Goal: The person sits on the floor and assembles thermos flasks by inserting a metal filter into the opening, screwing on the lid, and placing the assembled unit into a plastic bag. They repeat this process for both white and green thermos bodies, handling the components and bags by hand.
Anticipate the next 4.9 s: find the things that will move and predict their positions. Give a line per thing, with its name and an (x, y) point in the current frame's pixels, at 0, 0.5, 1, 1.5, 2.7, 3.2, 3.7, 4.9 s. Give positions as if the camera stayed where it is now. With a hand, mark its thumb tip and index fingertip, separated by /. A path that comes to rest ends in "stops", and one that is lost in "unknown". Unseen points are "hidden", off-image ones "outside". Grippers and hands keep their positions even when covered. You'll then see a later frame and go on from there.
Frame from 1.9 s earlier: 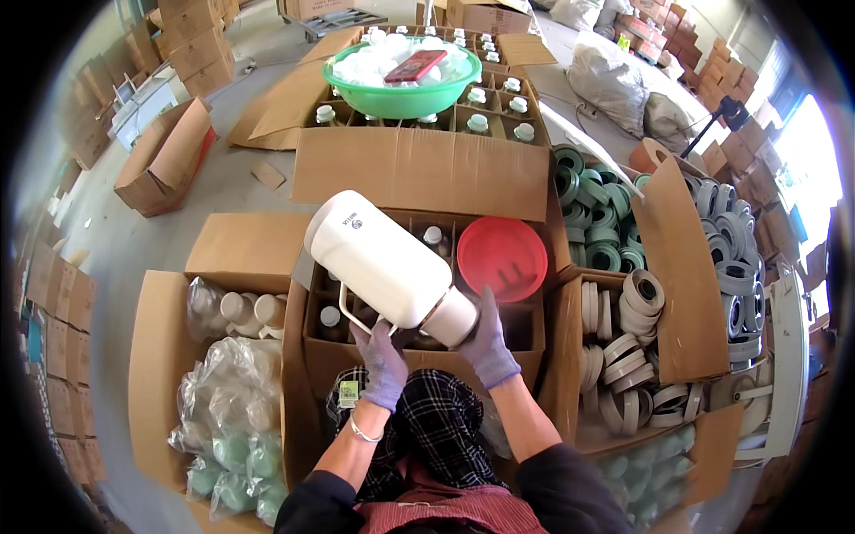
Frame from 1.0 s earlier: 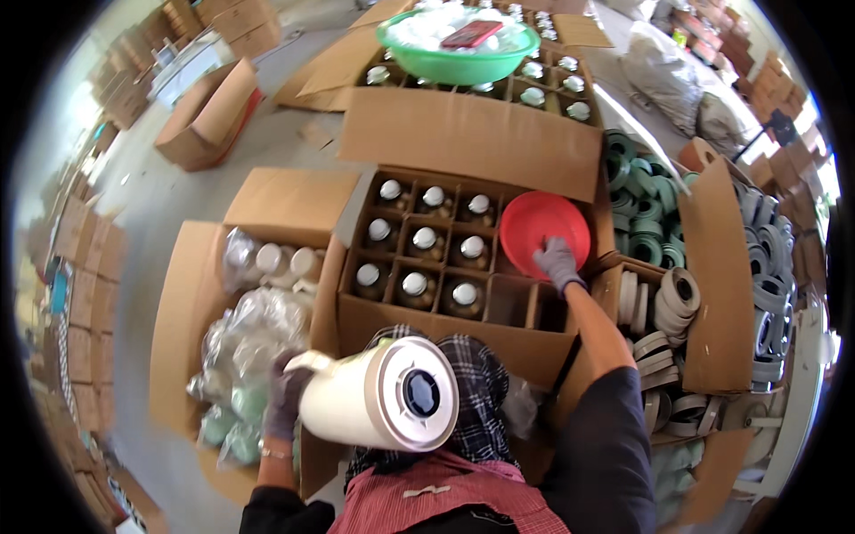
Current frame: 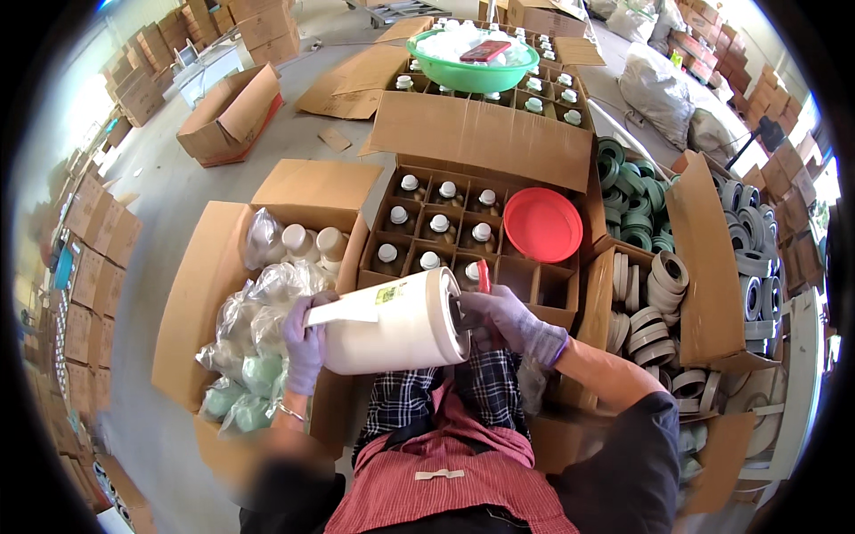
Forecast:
white thermos flask: (391, 322) (388, 331) (397, 317) (455, 375) (455, 375) (455, 375) (464, 383) (223, 279)
beige cup lid: hidden hidden hidden (459, 304) (459, 304) (459, 304) hidden (258, 242)
red pronged wrench: (482, 283) (488, 354) (511, 325) (553, 241) hidden (534, 236) stops
clear plastic bag: (263, 239) (263, 239) (263, 239) (263, 239) (440, 199) (446, 208) (430, 331) (223, 285)
left hand: (321, 309)/(316, 302) (342, 301)/(342, 295) (348, 278)/(352, 261) (401, 312)/(411, 290) (382, 274)/(365, 210) (433, 237)/(440, 231) (426, 422)/(444, 412) (231, 306)/(238, 307)
right hand: (462, 299)/(465, 312) (475, 339)/(466, 329) (487, 337)/(488, 344) (554, 248)/(561, 242) (487, 149)/(470, 156) (468, 251)/(478, 228) (504, 364)/(505, 360) (337, 322)/(323, 294)

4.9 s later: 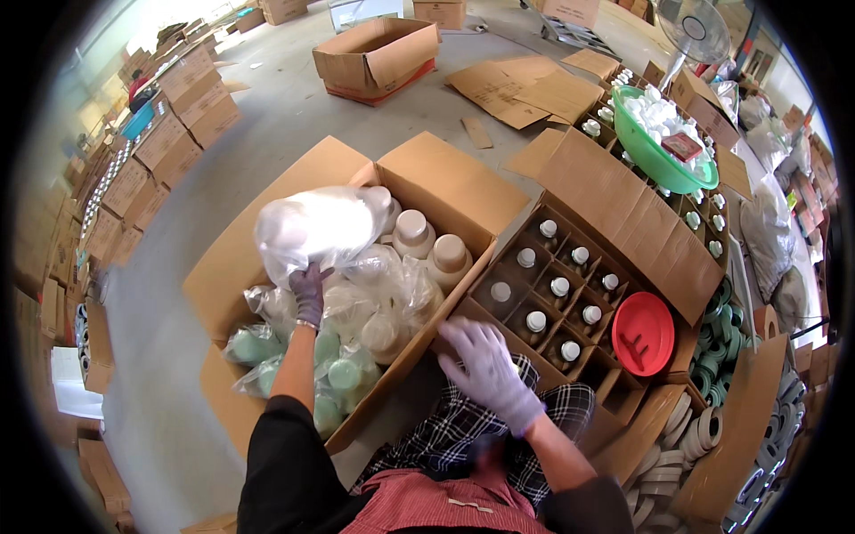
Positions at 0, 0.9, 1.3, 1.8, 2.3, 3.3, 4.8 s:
white thermos flask: (321, 230) (353, 234) stops
clear plastic bag: (315, 232) (352, 229) stops
white thermos flask: (448, 267) (444, 270) (481, 215) (559, 381) (507, 443) (518, 450) (525, 453)
beige cup lid: (449, 252) (445, 263) (512, 288) (670, 404) (653, 360) stops
glass flask liner with white cap: (566, 354) (566, 354) (566, 354) (567, 354) (568, 355) (548, 394) (561, 464)
left hand: (316, 259)/(322, 263) (422, 272)/(420, 273) (463, 287)/(458, 270) (517, 419)/(521, 403) (436, 395)/(450, 389) (529, 393)/(535, 353) (478, 402)/(478, 374)
right hand: (444, 360)/(446, 326) (500, 376)/(504, 359) (549, 359)/(571, 315) (642, 421)/(688, 409) (562, 360)/(570, 340) (527, 506)/(551, 476) (547, 508)/(626, 444)

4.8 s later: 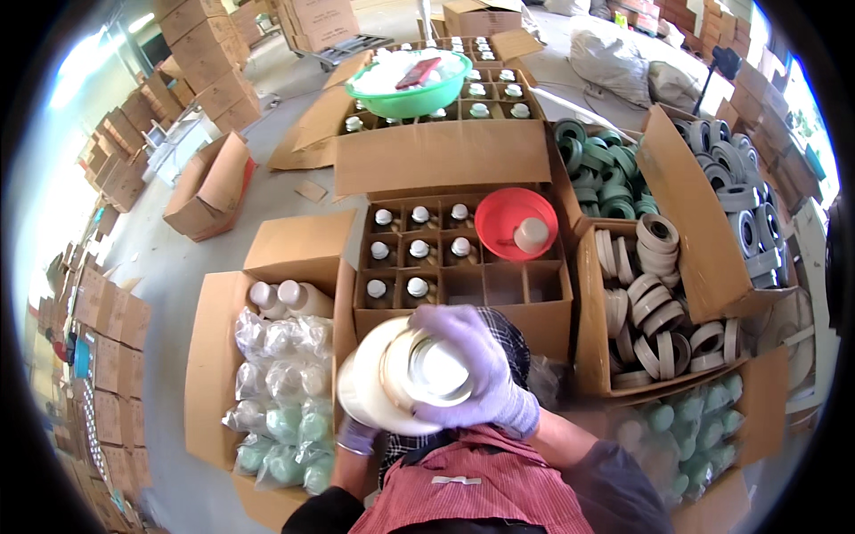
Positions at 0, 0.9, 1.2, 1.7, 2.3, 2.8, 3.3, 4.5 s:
white thermos flask: (394, 380) (458, 395) (452, 395) (452, 395) (456, 398) (502, 418) (485, 419) (484, 392)
glass flask liner with white cap: (430, 370) (446, 355) (448, 368) (448, 368) hidden hidden hidden hidden
beige base ring: hidden (675, 348) (584, 271) (437, 321) (459, 354) (559, 395) (542, 392) (551, 373)
left hand: (382, 374)/(375, 356) (453, 364)/(440, 350) (483, 282)/(486, 262) (418, 360)/(433, 305) (451, 386)/(448, 339) (460, 390)/(452, 370) (450, 405)/(460, 398) (441, 367)/(453, 367)
right hand: (413, 409)/(423, 314) (656, 351)/(676, 340) (623, 281)/(616, 263) (493, 308)/(492, 283) (469, 337)/(453, 323) (532, 378)/(538, 369) (552, 384)/(529, 347) (552, 341)/(532, 320)

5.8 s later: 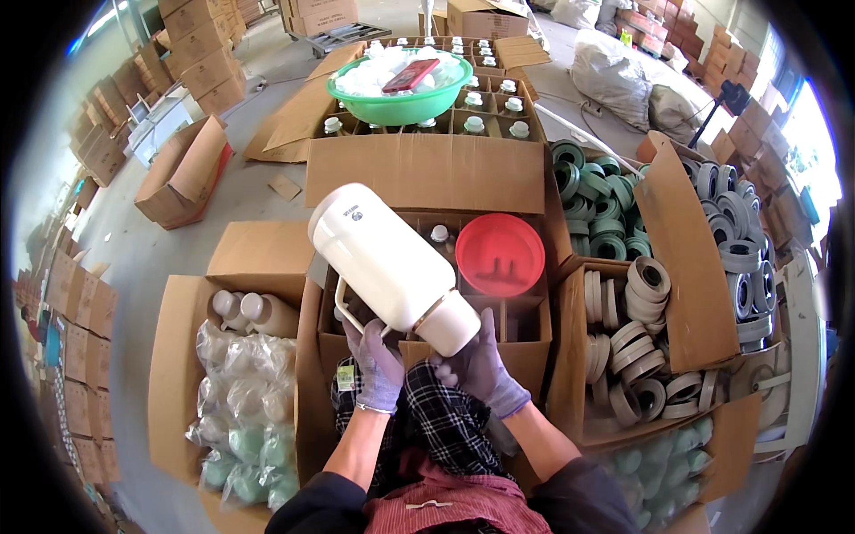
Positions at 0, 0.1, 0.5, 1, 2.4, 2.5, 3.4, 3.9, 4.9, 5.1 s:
red pronged wrench: (500, 274) (500, 274) (500, 274) (496, 274) (504, 314) (511, 300) (514, 264) stops
white thermos flask: (381, 260) (386, 256) (390, 266) (354, 420) (349, 412) (355, 417) (410, 448) stops
beige cup lid: (449, 324) (448, 335) (446, 354) hidden (239, 359) (256, 353) (390, 385) stops
beige base ring: (334, 210) (343, 197) (349, 200) (400, 419) (407, 460) (406, 477) hidden hidden hidden hidden
clear plastic bag: (502, 435) (502, 435) (502, 435) (502, 435) (502, 435) (502, 435) (502, 435) (496, 419) (441, 275) (420, 283)
left hand: (389, 326)/(379, 309) (387, 330)/(378, 313) (386, 334)/(377, 313) (274, 394)/(287, 376) (285, 375)/(284, 364) (311, 389)/(309, 377) (416, 306)/(428, 309) (430, 330)/(432, 326) (420, 298)/(426, 291) (382, 302)/(387, 292)
right hand: (475, 318)/(441, 334) (478, 326)/(430, 363) (441, 377)/(479, 328) (493, 277)/(499, 267) (487, 314)/(482, 317) (494, 299)/(493, 302) (504, 348)/(506, 357) (496, 395)/(494, 389) (431, 311)/(444, 294) (450, 311)/(455, 304)

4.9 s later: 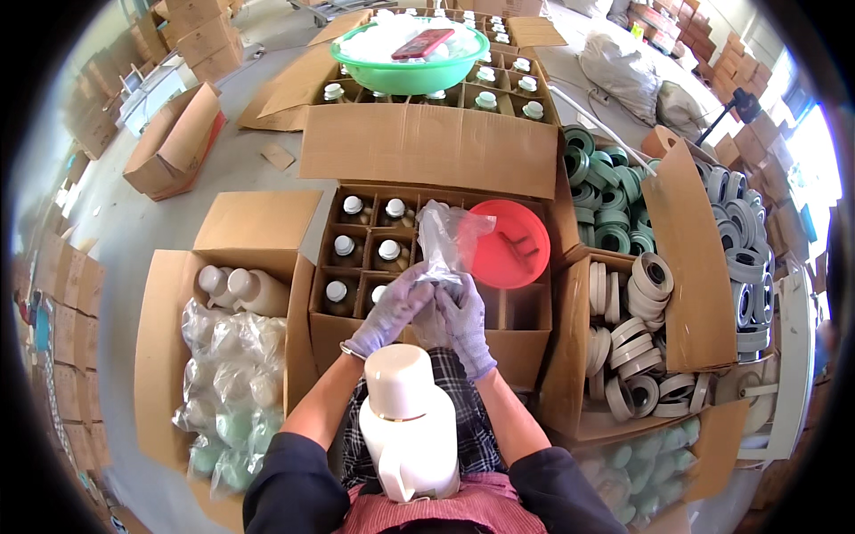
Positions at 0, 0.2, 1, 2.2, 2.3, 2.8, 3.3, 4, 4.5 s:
white thermos flask: (409, 438) (409, 438) (425, 428) (273, 290) stops
beige cup lid: (398, 379) (398, 379) (412, 370) (276, 279) stops
clear plastic bag: (448, 256) (424, 262) (431, 394) (274, 281) stops
white thermos flask: (259, 292) (259, 292) (259, 292) (259, 292) (250, 287) (217, 287) (413, 351) (418, 454) (404, 432)
beige cup lid: (242, 283) (242, 283) (242, 283) (242, 283) (239, 280) (271, 344) (339, 442) (509, 254) (489, 258)
left hand: (425, 280)/(430, 273) (383, 282)/(389, 271) (371, 464)/(369, 447) (289, 295)/(288, 300) (250, 280)/(247, 281) (217, 310)/(195, 277) (303, 402)/(353, 418) (423, 427)/(433, 395) (355, 330)/(367, 320)
right hand: (433, 293)/(447, 275) (454, 295)/(460, 287) (473, 497)/(468, 493) (351, 368)/(340, 351) (355, 369)/(342, 356) (349, 361)/(339, 336) (506, 343)/(491, 327) (494, 262)/(502, 254) (389, 306)/(377, 292)

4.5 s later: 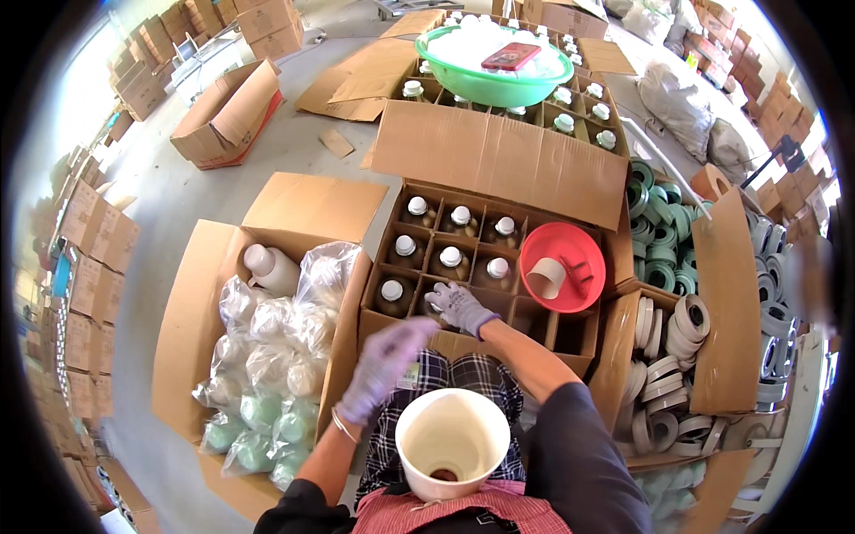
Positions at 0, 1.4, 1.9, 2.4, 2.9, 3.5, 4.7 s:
white thermos flask: (452, 443) (397, 468) (427, 456) (462, 450) (485, 483) (477, 484) (474, 479)
glass flask liner with white cap: (440, 302) (442, 474) (476, 446) (462, 420) (478, 453) (473, 452) hidden
beige base ring: hidden hidden hidden hidden (647, 389) (514, 356) (505, 459)
left hand: (417, 338)/(428, 328) (392, 467)/(376, 421) (406, 441)/(397, 408) (452, 414)/(433, 399) (508, 419)/(503, 369) (491, 420)/(486, 346) (468, 397)/(456, 365)
right hand: (439, 312)/(428, 297) (449, 525)/(427, 460) (458, 495)/(485, 414) (522, 463)/(529, 450) (639, 405)/(651, 403) (513, 373)/(516, 330) (511, 473)/(498, 443)

